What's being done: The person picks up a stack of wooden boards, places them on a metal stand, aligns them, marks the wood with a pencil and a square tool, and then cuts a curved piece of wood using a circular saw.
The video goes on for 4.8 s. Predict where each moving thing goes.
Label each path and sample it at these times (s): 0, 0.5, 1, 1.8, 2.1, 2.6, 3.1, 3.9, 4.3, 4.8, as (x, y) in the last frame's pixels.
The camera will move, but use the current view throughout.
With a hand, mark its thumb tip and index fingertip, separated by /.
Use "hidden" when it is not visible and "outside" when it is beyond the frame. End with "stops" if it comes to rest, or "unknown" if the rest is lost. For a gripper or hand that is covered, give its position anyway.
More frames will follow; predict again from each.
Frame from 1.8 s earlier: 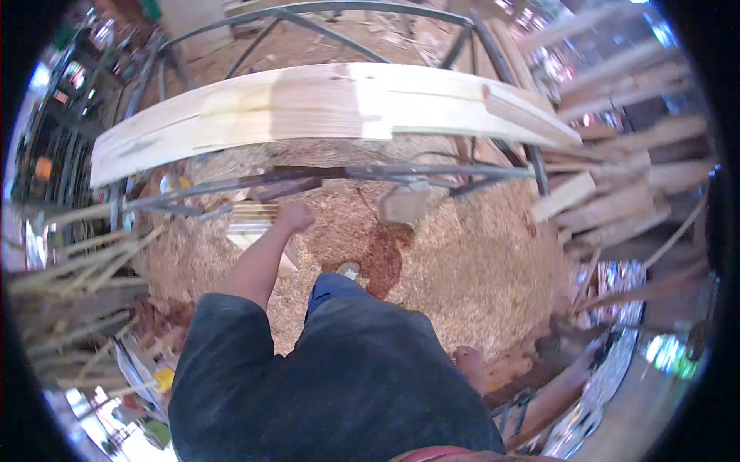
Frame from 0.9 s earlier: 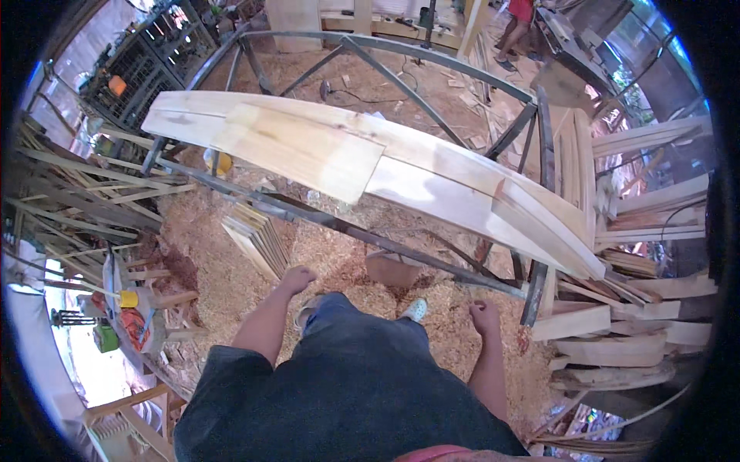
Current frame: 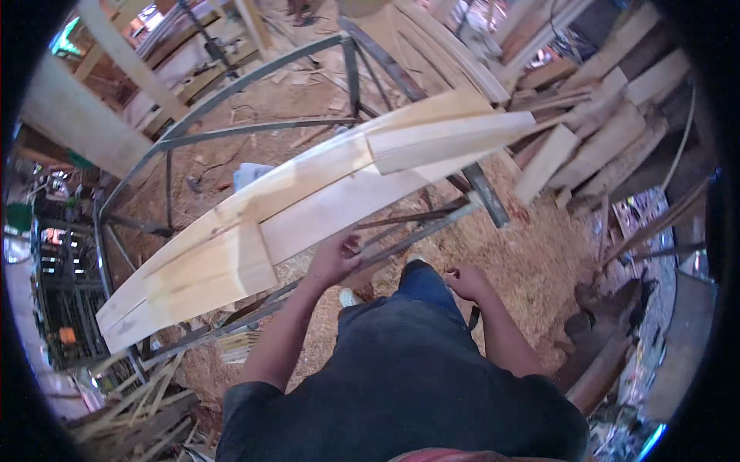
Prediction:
short narrow wooden block: (451, 141) (457, 141) (467, 180) (433, 233) (430, 233) (421, 233) (395, 255) stops
short wide wooden board: (212, 275) (212, 275) (212, 275) (212, 275) (212, 275) (212, 275) (214, 281) (334, 376) (326, 392) (291, 402)
left hand: (364, 257)/(358, 238) (388, 159)/(389, 134) (408, 240)/(400, 223) (364, 275)/(361, 261) (363, 276)/(359, 261) (293, 275)/(285, 278) (228, 286)/(232, 286) (342, 379)/(348, 353) (344, 391)/(354, 374) (372, 449)/(375, 447)
right hand: (447, 281)/(449, 273) (472, 234)/(473, 228) (475, 172)/(466, 174) (450, 221)/(445, 226) (450, 217)/(443, 224) (453, 218)/(447, 233) (384, 276)/(384, 265) (383, 368)/(366, 356) (351, 404)/(341, 392) (286, 402)/(284, 391)

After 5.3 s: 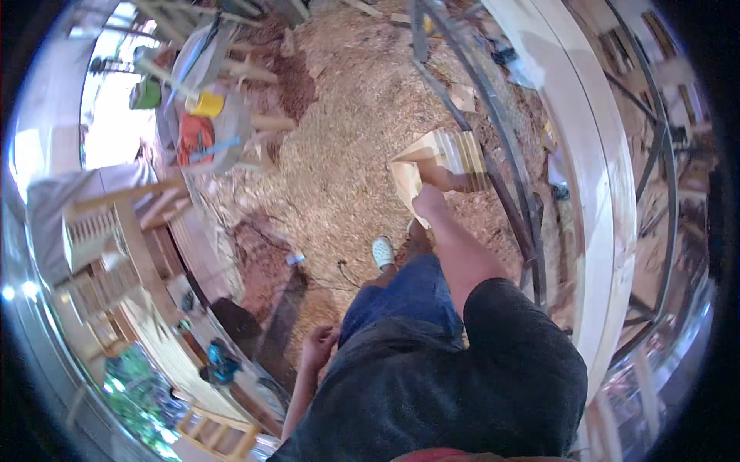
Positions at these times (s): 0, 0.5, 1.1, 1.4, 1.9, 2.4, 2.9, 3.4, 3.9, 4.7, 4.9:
short wide wooden board: (407, 187) (420, 157) stops
long grooved wooden plank: (584, 173) (584, 173) (584, 173) (584, 173) (549, 203) (543, 197) (547, 180) (555, 179) (566, 180) (580, 169) (582, 166)
long knotty wooden plank: (615, 167) (615, 167) (615, 167) (615, 167) (615, 167) (615, 167) (615, 167) (615, 167) (615, 167) (615, 167) (580, 141)
left hand: (335, 335)/(329, 329) (324, 215)/(321, 211) (488, 102)/(520, 91) (530, 140)/(569, 142) (561, 136)/(583, 150) (555, 140)/(569, 142) (559, 147)/(569, 147) (560, 150)/(572, 151) (564, 150)/(574, 150) (561, 152)/(567, 148) (560, 149)/(567, 144)
right hand: (415, 198)/(420, 194) (465, 244)/(467, 239) (487, 277)/(498, 275) (562, 276)/(579, 266) (579, 282)/(590, 273) (583, 283)/(586, 274) (581, 291)/(586, 278) (582, 294)/(587, 280) (577, 292)/(586, 276) (582, 287)/(590, 268) (616, 241)/(629, 230)

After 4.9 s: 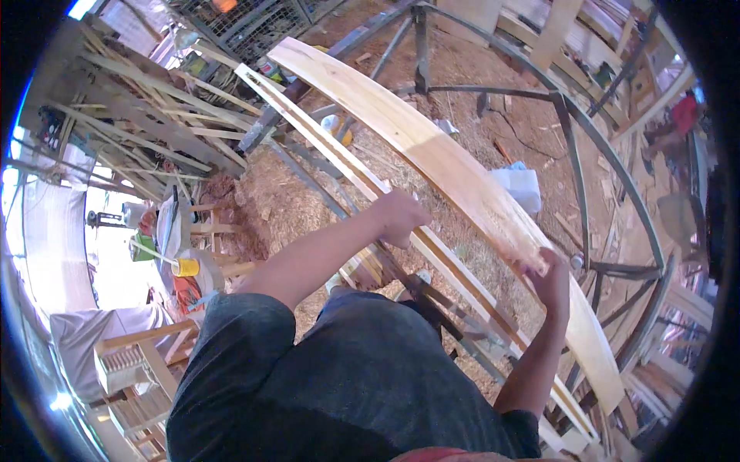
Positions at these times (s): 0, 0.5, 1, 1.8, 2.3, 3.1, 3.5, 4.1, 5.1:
long grooved wooden plank: (425, 243) (414, 236) (422, 241) (430, 254) (428, 287) (176, 238) stops
long knotty wooden plank: (472, 191) (458, 175) (456, 186) (477, 202) stops
left hand: (405, 237)/(414, 227) (407, 240)/(421, 229) (405, 237)/(418, 226) (408, 242)/(428, 229) (422, 274)/(445, 255) (276, 300)/(274, 296) (247, 341)/(247, 340) (228, 279)/(230, 277) (239, 376)/(243, 377)
right hand: (526, 273)/(542, 250) (514, 245)/(515, 222) (510, 247)/(525, 225) (463, 296)/(469, 279) (470, 318)/(477, 295) (322, 308)/(328, 288) (282, 259)/(289, 251) (277, 221)/(282, 216) (201, 303)/(204, 296)

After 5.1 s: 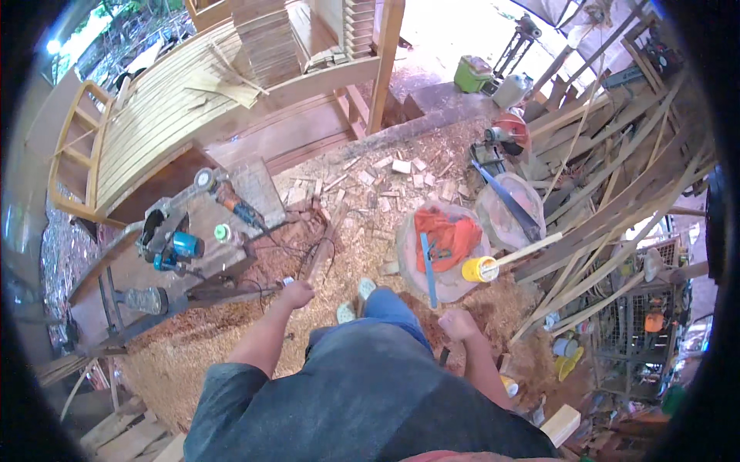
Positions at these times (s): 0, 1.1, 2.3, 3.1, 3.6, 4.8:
stack of pale wooden boards: (358, 14) outside (359, 3) (452, 80) (484, 356) outside
left hand: (314, 295)/(309, 293) outside/(350, 1) (337, 14)/(349, 22) (410, 32)/(422, 40) (521, 262)/(529, 279) outside
right hand: (438, 322)/(444, 325) (422, 212)/(427, 219) (408, 41)/(412, 48) (472, 252)/(472, 245) (355, 427)/(367, 417) outside

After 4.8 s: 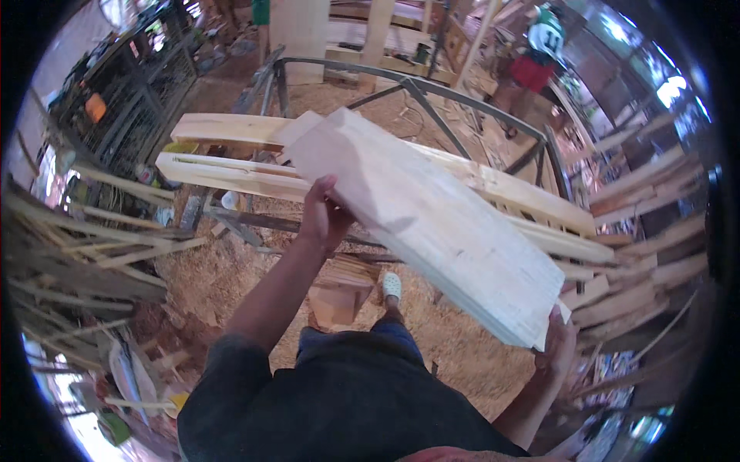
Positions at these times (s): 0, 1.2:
stack of pale wooden boards: (428, 225) (419, 156)
left hand: (329, 176)/(349, 169) (356, 138)/(323, 148)
right hand: (556, 308)/(547, 298) (500, 172)/(501, 179)

